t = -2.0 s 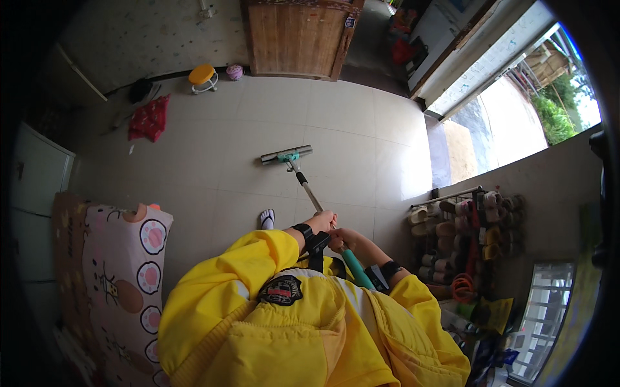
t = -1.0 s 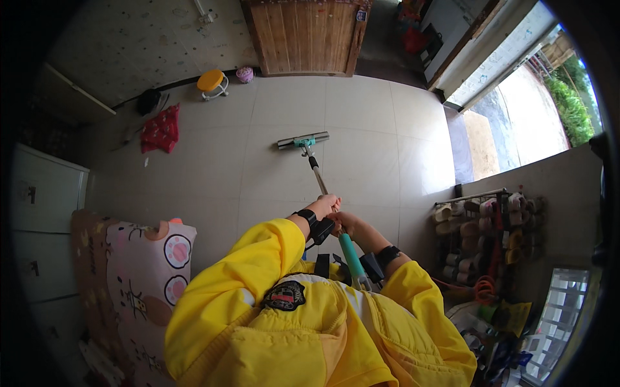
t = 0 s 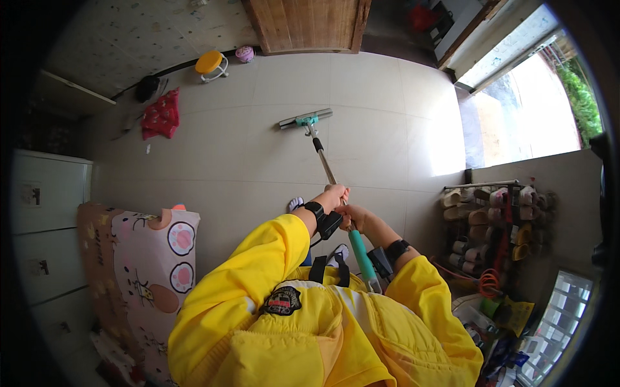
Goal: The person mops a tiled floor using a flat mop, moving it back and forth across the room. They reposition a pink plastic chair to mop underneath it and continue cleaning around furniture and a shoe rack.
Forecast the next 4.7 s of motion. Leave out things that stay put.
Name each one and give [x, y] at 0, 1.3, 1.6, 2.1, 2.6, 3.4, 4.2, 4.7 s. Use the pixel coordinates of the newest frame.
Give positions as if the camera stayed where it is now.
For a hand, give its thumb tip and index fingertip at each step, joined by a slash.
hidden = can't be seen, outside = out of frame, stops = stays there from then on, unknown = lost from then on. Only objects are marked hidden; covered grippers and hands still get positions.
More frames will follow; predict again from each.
flat mop with metal pole and teal grip: [319, 146] [329, 166] [313, 141] [326, 169] [326, 169] [320, 163] [315, 159] [313, 157]
left hand: [342, 191]/[346, 189] [366, 219]/[365, 218] [346, 185]/[344, 188] [358, 216]/[361, 213] [355, 217]/[358, 217] [348, 210]/[351, 210] [341, 208]/[344, 208] [339, 204]/[341, 204]
right hand: [334, 210]/[340, 212] [354, 239]/[365, 239] [329, 206]/[335, 208] [351, 235]/[360, 237] [349, 241]/[358, 242] [341, 230]/[351, 232] [333, 230]/[340, 232] [331, 222]/[337, 225]

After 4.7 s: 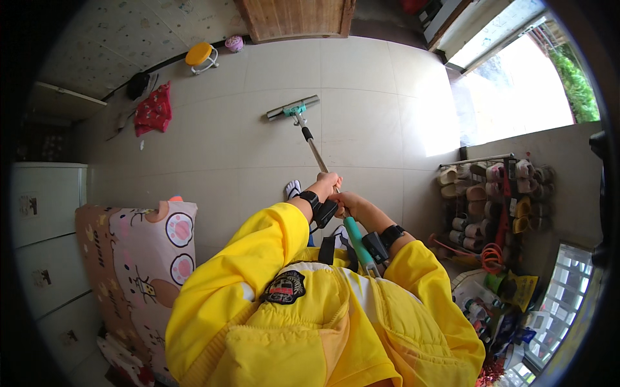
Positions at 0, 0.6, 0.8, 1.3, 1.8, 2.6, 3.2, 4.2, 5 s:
flat mop with metal pole and teal grip: [307, 134] [323, 159] [320, 152] [302, 127] [321, 164] [299, 122] [321, 162] [304, 124] [325, 152]
left hand: [336, 180]/[338, 180] [356, 206]/[359, 207] [352, 200]/[355, 202] [333, 175]/[334, 175] [354, 213]/[356, 211] [328, 169]/[331, 169] [351, 207]/[355, 208] [330, 171]/[334, 170] [351, 201]/[355, 202]
right hand: [329, 197]/[335, 200] [351, 229]/[359, 231] [348, 224]/[356, 225] [322, 190]/[328, 192] [347, 230]/[354, 233] [318, 185]/[325, 188] [347, 231]/[354, 233] [324, 184]/[330, 188] [347, 224]/[357, 226]

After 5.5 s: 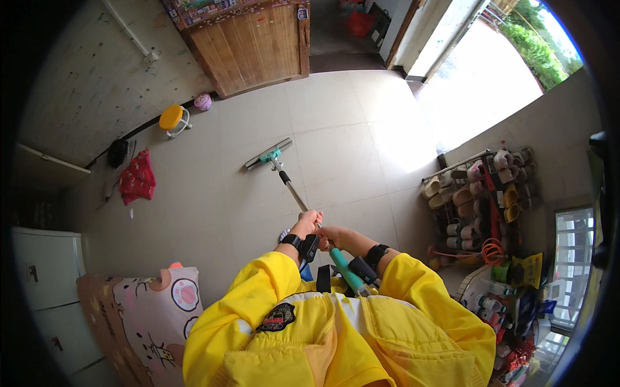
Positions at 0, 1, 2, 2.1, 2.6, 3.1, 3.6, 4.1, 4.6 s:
flat mop with metal pole and teal grip: [285, 178] [300, 198] [313, 214] [310, 211] [283, 178] [301, 196] [310, 205] [280, 176] [303, 216]
left hand: [316, 217]/[318, 215] [339, 236]/[343, 235] [358, 246]/[362, 247] [352, 244]/[357, 245] [317, 219]/[316, 215] [335, 235]/[335, 231] [346, 245]/[345, 242] [313, 217]/[311, 214] [349, 249]/[347, 247]
right hand: [310, 234]/[318, 236] [339, 258]/[345, 259] [362, 267]/[371, 269] [355, 265]/[364, 266] [308, 237]/[317, 239] [331, 253]/[341, 255] [344, 267]/[350, 267] [305, 235]/[310, 238] [349, 274]/[357, 274]

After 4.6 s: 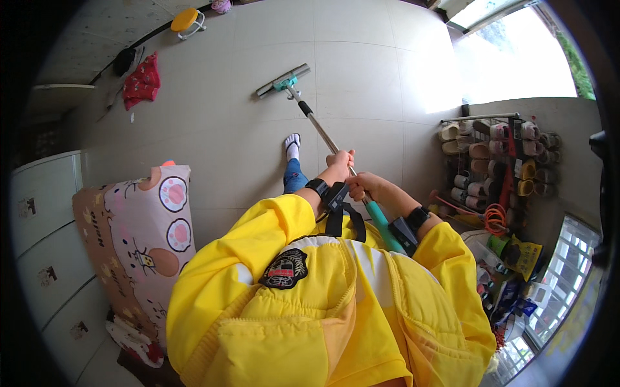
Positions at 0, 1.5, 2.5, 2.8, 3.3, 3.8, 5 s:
flat mop with metal pole and teal grip: [306, 109] [287, 120] [260, 86] [286, 110] [274, 95] [256, 80] [250, 77]
left hand: [350, 158]/[348, 154] [347, 160]/[343, 163] [303, 121]/[297, 125] [331, 157]/[331, 154] [318, 139]/[324, 135] [296, 122]/[297, 119] [273, 117]/[279, 115]
right hand: [345, 181]/[353, 183] [335, 184]/[344, 184] [283, 145]/[288, 144] [318, 176]/[326, 177] [306, 157]/[315, 156] [286, 137]/[291, 137] [251, 133]/[256, 134]

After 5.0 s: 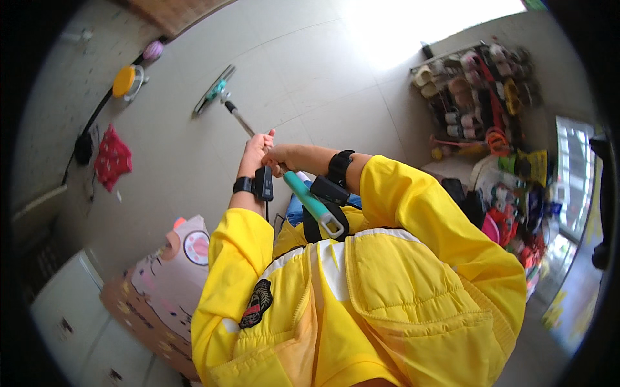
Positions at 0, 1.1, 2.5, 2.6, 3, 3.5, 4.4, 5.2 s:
flat mop with metal pole and teal grip: [232, 107] [253, 100] [259, 110] [270, 115] [265, 113] [239, 107] [255, 108] [280, 120]
left hand: [271, 137]/[275, 132] [274, 128]/[277, 129] [325, 124]/[326, 122] [340, 125]/[342, 125] [337, 121]/[340, 125] [298, 118]/[301, 115] [318, 120]/[320, 119] [355, 128]/[358, 129]
right hand: [261, 163]/[268, 161] [287, 162]/[289, 164] [332, 144]/[338, 142] [351, 145]/[358, 143] [346, 144]/[355, 137] [301, 138]/[310, 137] [325, 138]/[335, 135] [368, 153]/[374, 148]

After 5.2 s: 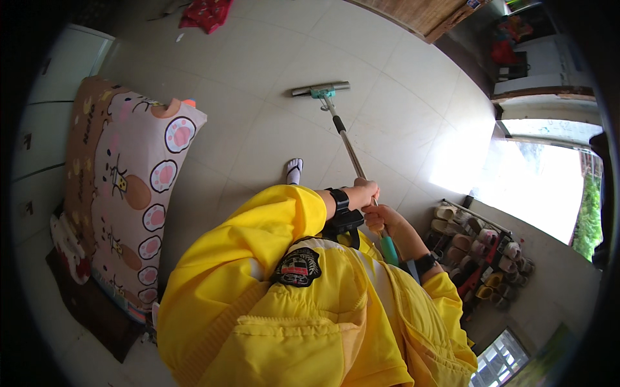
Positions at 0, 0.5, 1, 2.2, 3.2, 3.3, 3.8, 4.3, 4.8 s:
flat mop with metal pole and teal grip: [339, 125] [328, 88] [340, 124] [344, 131] [339, 111] [342, 126] [335, 94] [337, 113] [336, 114]
left hand: [373, 187]/[374, 189] [350, 134]/[354, 133] [372, 186]/[376, 186] [368, 199]/[373, 200] [361, 180]/[364, 179] [367, 196]/[369, 196] [355, 151]/[359, 150] [364, 177]/[366, 177] [369, 174]/[370, 176]
right hand: [365, 208]/[372, 210] [340, 146]/[345, 151] [367, 207]/[377, 211] [367, 219]/[380, 225] [354, 192]/[362, 198] [363, 214]/[372, 219] [347, 163]/[356, 169] [355, 194]/[364, 201] [358, 193]/[372, 199]

